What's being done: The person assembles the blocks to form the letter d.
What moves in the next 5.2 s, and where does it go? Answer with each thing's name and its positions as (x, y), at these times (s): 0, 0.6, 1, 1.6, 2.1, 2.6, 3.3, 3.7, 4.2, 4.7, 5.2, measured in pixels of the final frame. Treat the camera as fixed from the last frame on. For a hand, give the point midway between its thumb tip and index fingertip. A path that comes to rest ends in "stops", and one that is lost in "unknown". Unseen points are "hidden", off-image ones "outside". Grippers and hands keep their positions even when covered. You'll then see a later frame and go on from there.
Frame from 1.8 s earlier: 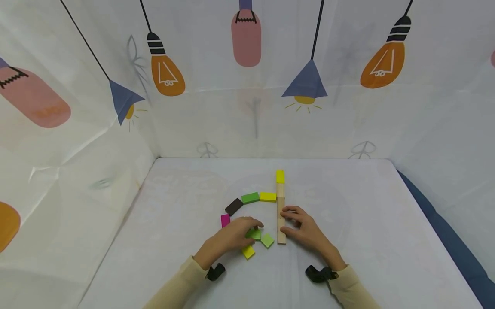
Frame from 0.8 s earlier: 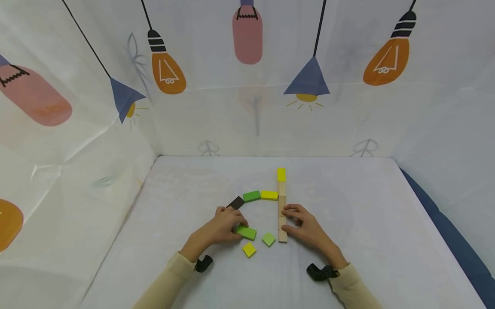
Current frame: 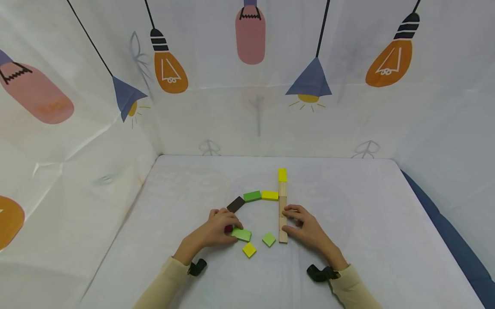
small yellow square block: (249, 250) (249, 250) (249, 250) (249, 250) (249, 250) (250, 249) (256, 245) (258, 238) stops
left hand: (240, 239) (233, 234) (225, 229) (229, 229) (240, 237) (253, 253) (260, 251) (263, 243) (261, 243) (265, 242) (273, 244)

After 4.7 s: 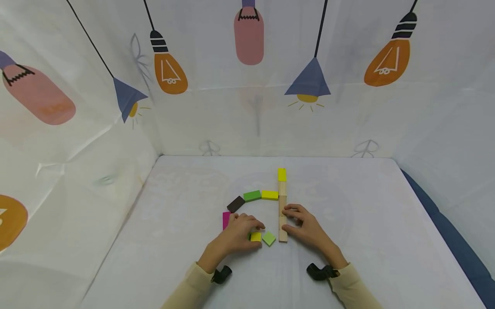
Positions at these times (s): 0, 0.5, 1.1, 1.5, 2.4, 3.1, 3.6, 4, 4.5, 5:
left hand: (265, 241) (273, 243) (274, 243) (267, 239) (226, 226) (230, 230) (231, 231) (232, 230) (234, 229) (247, 241)

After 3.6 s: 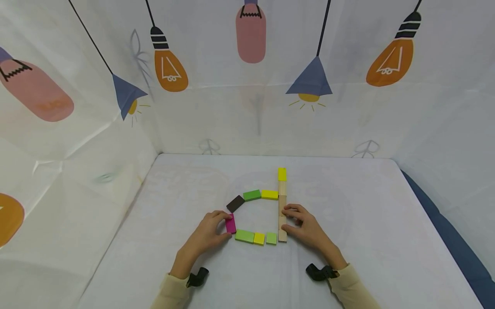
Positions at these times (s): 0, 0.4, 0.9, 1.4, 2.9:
long light green block: (244, 236) (245, 236) (245, 236) (246, 235) (254, 238)
left hand: (230, 230) (231, 230) (234, 228) (247, 241) (267, 243)

